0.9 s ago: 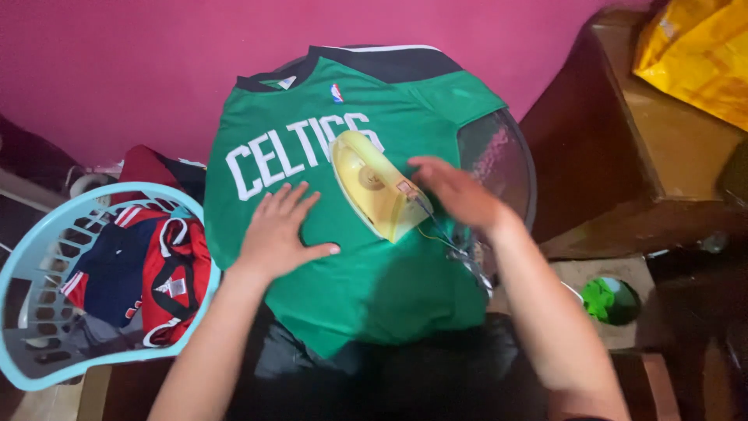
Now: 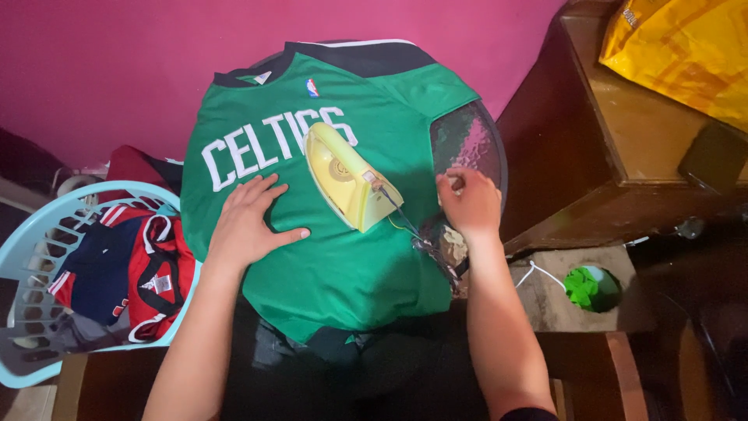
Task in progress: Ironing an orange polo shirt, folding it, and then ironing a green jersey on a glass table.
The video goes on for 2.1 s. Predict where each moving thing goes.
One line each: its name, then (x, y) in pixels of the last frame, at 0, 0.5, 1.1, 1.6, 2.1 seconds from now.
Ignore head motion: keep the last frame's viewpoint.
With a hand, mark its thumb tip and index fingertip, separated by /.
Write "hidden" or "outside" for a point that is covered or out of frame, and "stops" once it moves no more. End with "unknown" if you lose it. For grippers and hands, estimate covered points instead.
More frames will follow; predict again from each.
iron's taped power cord: (431, 250) (435, 245) (446, 242) (440, 255) (413, 263)
right hand: (434, 179)/(444, 177) (427, 232)/(432, 213) (450, 279)/(464, 247) (463, 311)/(464, 288) (454, 289)/(463, 300)

